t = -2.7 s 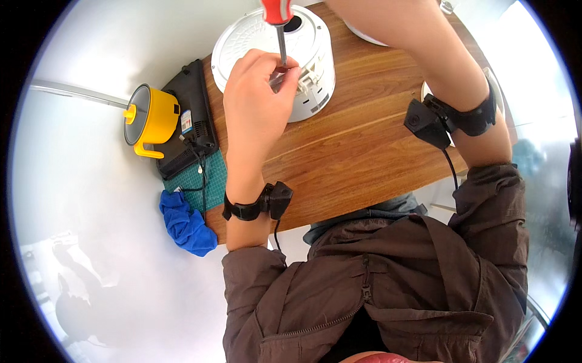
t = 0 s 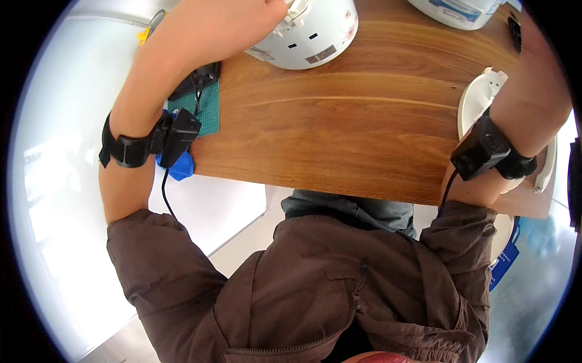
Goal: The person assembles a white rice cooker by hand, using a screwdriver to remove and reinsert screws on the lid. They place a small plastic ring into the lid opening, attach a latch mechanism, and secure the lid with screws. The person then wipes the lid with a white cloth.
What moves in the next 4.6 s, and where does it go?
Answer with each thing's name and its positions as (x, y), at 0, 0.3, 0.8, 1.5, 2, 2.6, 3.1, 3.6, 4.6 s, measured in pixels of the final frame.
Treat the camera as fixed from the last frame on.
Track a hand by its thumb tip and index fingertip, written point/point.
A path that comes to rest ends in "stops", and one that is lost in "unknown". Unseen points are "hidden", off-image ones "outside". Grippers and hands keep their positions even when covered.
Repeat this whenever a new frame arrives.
red and white flag-pattern screwdriver: hidden hidden hidden hidden outside (261, 4) (239, 13) outside hidden
left hand: outside/(245, 5) (249, 5)/(231, 7) (210, 24)/(199, 27) (191, 39)/(184, 39) (274, 11)/(267, 6) (442, 88)/(443, 83) (437, 84)/(439, 79) (415, 92)/(424, 79) (201, 6)/(202, 2)

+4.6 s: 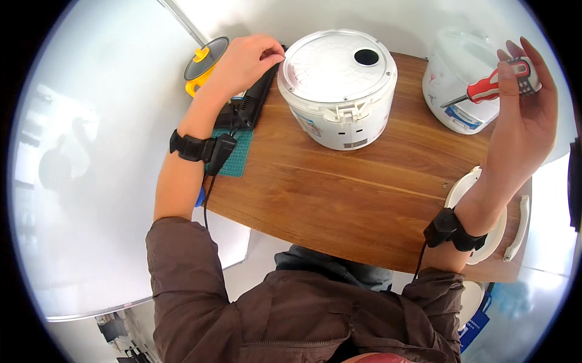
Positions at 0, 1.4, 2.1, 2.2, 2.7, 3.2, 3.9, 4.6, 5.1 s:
red and white flag-pattern screwdriver: (489, 87) (498, 94) (495, 95) (492, 93) (481, 82) (487, 87) (485, 88) (488, 79) (454, 63)
white rice cooker with exposed metal inner lid: (338, 88) (340, 86) (340, 86) (340, 86) (331, 89) (330, 91) (333, 94) (342, 120) (340, 123)
left hand: (278, 56)/(279, 53) (290, 86)/(291, 83) (286, 84)/(285, 79) (284, 84)/(283, 80) (302, 39)/(307, 37) (359, 37)/(362, 34) (360, 36)/(356, 33) (393, 75)/(394, 75) (386, 75)/(392, 74)
right hand: (505, 61)/(519, 44) (518, 71)/(531, 55) unknown

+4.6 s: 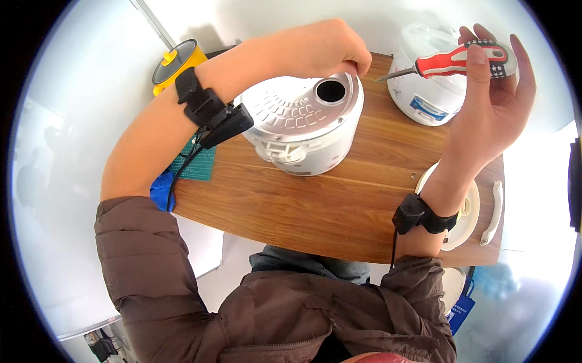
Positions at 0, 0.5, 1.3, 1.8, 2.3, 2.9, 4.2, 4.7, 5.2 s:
red and white flag-pattern screwdriver: (444, 63) (407, 51) (386, 38) (354, 27) (359, 24) (362, 30) (352, 14) hidden hidden
right hand: (475, 44)/(506, 35) (432, 31)/(469, 13) outside outside outside outside outside unknown

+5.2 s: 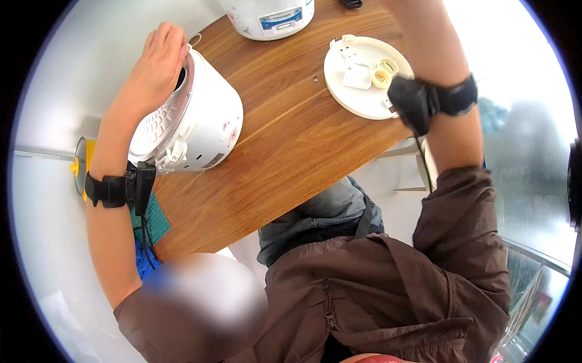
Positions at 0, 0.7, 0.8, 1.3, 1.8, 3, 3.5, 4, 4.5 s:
red and white flag-pattern screwdriver: hidden (325, 127) (349, 129) (354, 137) (334, 134) (271, 164) stops
cream plastic steam valve cup: (381, 77) (381, 77) (381, 77) (381, 77) (381, 77) (381, 77) (380, 73) (360, 71) (160, 79)
small metal screw: hidden (177, 49) (209, 53) (309, 82) (311, 77) hidden hidden hidden hidden
left hand: (185, 48)/(180, 43) (171, 45)/(159, 51) (218, 46)/(203, 47) (305, 90)/(298, 86) (288, 124)/(290, 125) (252, 177)/(245, 168) (253, 176)/(247, 167) stops

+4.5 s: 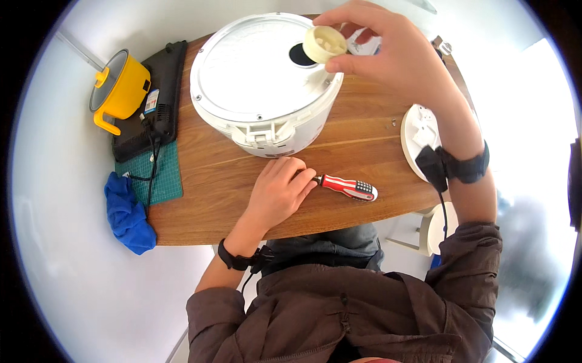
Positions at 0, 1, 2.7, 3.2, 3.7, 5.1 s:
cream plastic steam valve cup: (325, 44) (306, 53) stops
thin white sealing ring: (292, 20) (292, 20) (292, 20) (292, 20) (292, 20) (326, 54)
left hand: (312, 184)/(311, 175) (316, 188)/(315, 180) (298, 177)/(303, 170) (300, 179)/(304, 171) (303, 184)/(309, 171) (251, 68)/(252, 51)
right hand: (330, 57)/(326, 22) (322, 63)/(302, 36) (451, 153)/(450, 149) (453, 153)/(453, 150) (318, 42)/(313, 34) (350, 64)/(339, 52)

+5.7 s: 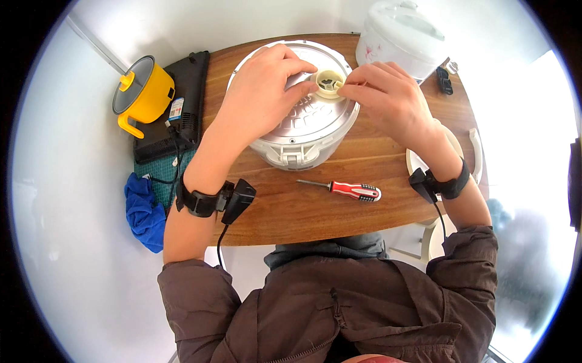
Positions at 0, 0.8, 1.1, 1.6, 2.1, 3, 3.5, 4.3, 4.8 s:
left hand: (308, 84)/(309, 70) (319, 87)/(316, 66) (327, 88)/(324, 67) (314, 88)/(319, 67) (318, 87)/(324, 67) (322, 86)/(326, 65) (323, 86)/(325, 62) (313, 136)/(325, 115) (351, 200)/(363, 185)
right hand: (361, 101)/(351, 92) (387, 89)/(374, 81) (449, 117)/(445, 109) (471, 175)/(470, 167) (452, 169)/(455, 162) (448, 167)/(448, 167) (448, 168)/(447, 166) (441, 159)/(441, 153) (426, 189)/(426, 183)

